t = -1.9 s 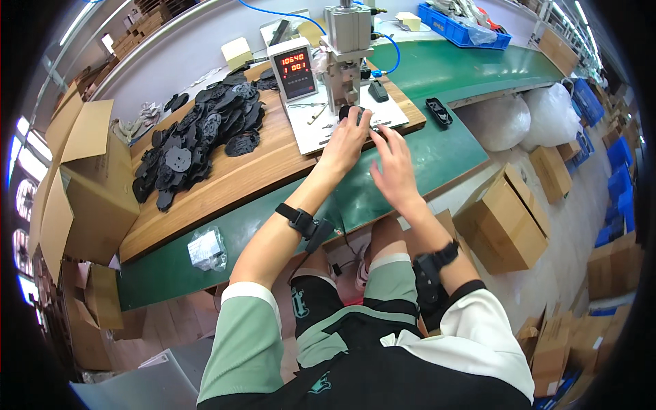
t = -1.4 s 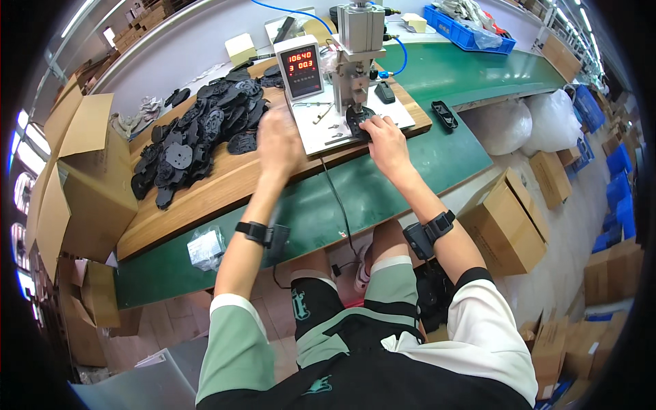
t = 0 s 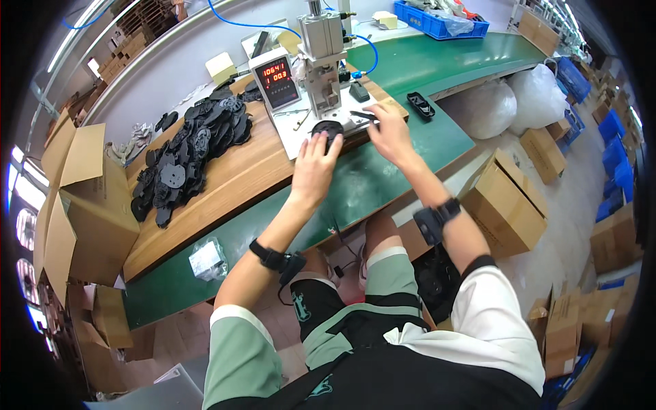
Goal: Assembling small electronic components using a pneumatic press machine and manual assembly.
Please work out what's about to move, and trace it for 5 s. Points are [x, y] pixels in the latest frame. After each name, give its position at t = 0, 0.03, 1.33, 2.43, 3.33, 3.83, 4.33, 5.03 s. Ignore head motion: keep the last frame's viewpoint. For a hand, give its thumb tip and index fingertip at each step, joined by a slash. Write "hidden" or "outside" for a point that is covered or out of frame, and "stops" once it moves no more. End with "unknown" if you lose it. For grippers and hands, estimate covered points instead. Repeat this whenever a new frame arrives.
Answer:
black oval plastic plate: [364, 116] [380, 122] hidden hidden hidden hidden hidden hidden
black oval plastic plate: [327, 134] [331, 133] [329, 119] [333, 122] [428, 220] [434, 278] hidden hidden
black oval plastic plate: hidden hidden hidden [258, 179] [333, 119] stops
left hand: [321, 156]/[334, 133] [326, 154]/[341, 132] [342, 136]/[340, 110] [264, 201]/[266, 181] [332, 137]/[344, 120] [337, 138]/[348, 123] [332, 140]/[342, 111] [180, 164]/[164, 149]
right hand: [374, 123]/[367, 113] [383, 124]/[376, 113] [350, 138]/[342, 117] [349, 138]/[340, 127] [428, 229]/[432, 220] [431, 284]/[436, 278] [355, 156]/[350, 128] [348, 141]/[337, 130]

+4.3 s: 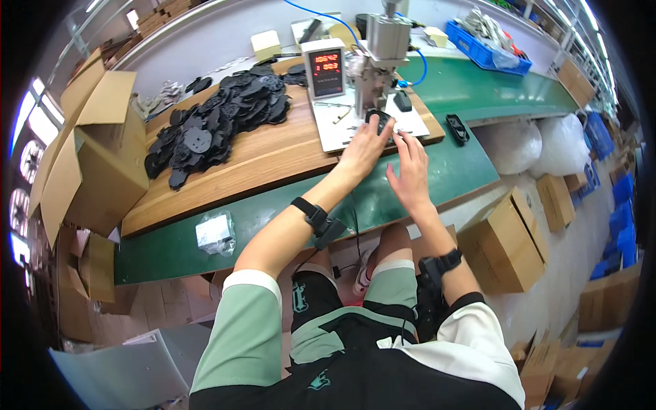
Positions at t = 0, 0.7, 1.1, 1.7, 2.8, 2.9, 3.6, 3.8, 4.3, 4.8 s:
black oval plastic plate: [198, 139] [197, 131] [183, 124] [297, 173] [290, 169] stops
left hand: [373, 143]/[390, 117] [210, 129]/[197, 109] [191, 127]/[186, 108] [295, 191]/[299, 172] [292, 192]/[294, 168] [292, 193]/[294, 168] unknown
right hand: [393, 164]/[395, 136] [388, 148]/[380, 135] [389, 144]/[382, 136] [392, 142]/[383, 136] [393, 146]/[385, 134] stops

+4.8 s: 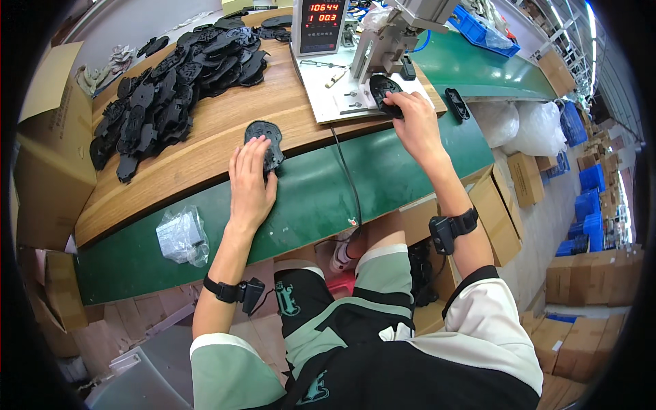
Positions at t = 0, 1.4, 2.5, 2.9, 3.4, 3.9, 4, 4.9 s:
black oval plastic plate: [387, 95] [363, 169] [277, 102] stops
black oval plastic plate: [263, 145] [251, 151] [259, 144] stops
small clear plastic bag of strips: [182, 236] [182, 236] [205, 247] [199, 258] [253, 235] [252, 242] [252, 240] [250, 236]
left hand: [267, 173]/[269, 143] [265, 202]/[257, 161] [205, 264]/[196, 224] [202, 271]/[191, 233] [258, 252]/[235, 215] [258, 255]/[236, 215] [257, 254]/[236, 214] [254, 249]/[235, 210]
right hand: [399, 116]/[390, 101] [385, 198]/[368, 181] unknown

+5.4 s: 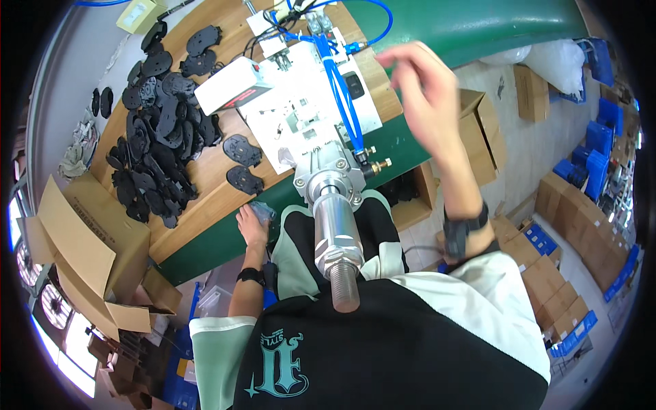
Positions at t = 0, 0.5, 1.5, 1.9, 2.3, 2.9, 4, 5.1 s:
small clear plastic bag of strips: [261, 213] [263, 211] [267, 206] [267, 207] [268, 207] [252, 221] [240, 218] [241, 217]
left hand: [266, 220]/[248, 204] [267, 218]/[249, 203] [272, 215]/[254, 200] [271, 214]/[254, 200] [273, 215]/[256, 200] [262, 225]/[248, 209] [250, 228]/[238, 205] [237, 218]/[234, 214]
right hand: [398, 68]/[384, 61] [328, 32]/[337, 34] [352, 32]/[351, 34] [345, 28]/[345, 27] [351, 29]/[348, 30] [380, 154]/[373, 155] [249, 225]/[249, 219] [248, 226]/[242, 214]

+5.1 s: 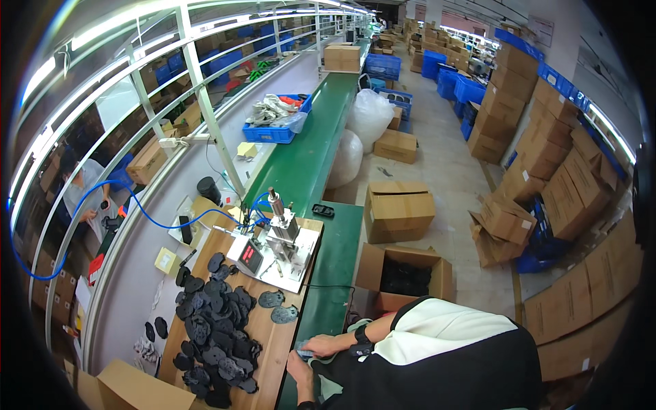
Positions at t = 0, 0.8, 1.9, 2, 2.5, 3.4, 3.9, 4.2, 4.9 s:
small clear plastic bag of strips: [303, 351] [305, 357] [305, 349] [306, 347] [308, 348] [313, 361] [310, 364] [305, 366] [305, 370]
left hand: [303, 357]/[298, 354] [305, 359]/[297, 355] [316, 355]/[301, 347] [320, 355]/[303, 347] [320, 354]/[302, 348] [320, 369]/[313, 360] [312, 366]/[308, 361] [317, 366]/[305, 361] [319, 370]/[308, 366]
right hand: [315, 357]/[305, 351] [316, 359]/[304, 354] [320, 353]/[313, 349] [319, 347]/[312, 344] [316, 339]/[314, 336] [331, 357]/[333, 355] [320, 364]/[329, 360] [314, 361]/[321, 359] [313, 362]/[323, 362]

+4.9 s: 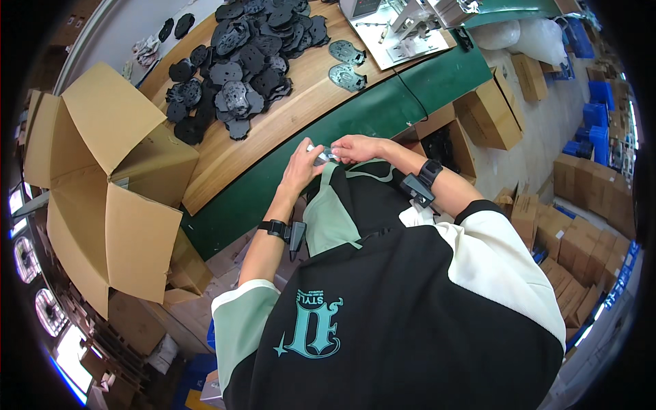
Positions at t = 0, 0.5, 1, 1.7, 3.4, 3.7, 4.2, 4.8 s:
small clear plastic bag of strips: [322, 157] [309, 163] [302, 161] stops
long thin gray strip: [330, 155] [349, 132] [334, 128] [324, 94] [359, 114] [365, 111] [401, 111] [455, 89]
left hand: [327, 165]/[320, 152] [310, 161]/[305, 143] [324, 136]/[319, 128] [261, 130]/[263, 132] [311, 151]/[299, 153] [304, 152]/[300, 152] [342, 151]/[347, 144] [456, 117]/[453, 117]
right hand: [330, 152]/[337, 160] [351, 133]/[349, 138] [334, 130]/[338, 130] [373, 63]/[362, 58] [359, 120]/[357, 111] [376, 114]/[373, 105] [433, 90]/[422, 90] [453, 74]/[442, 75]

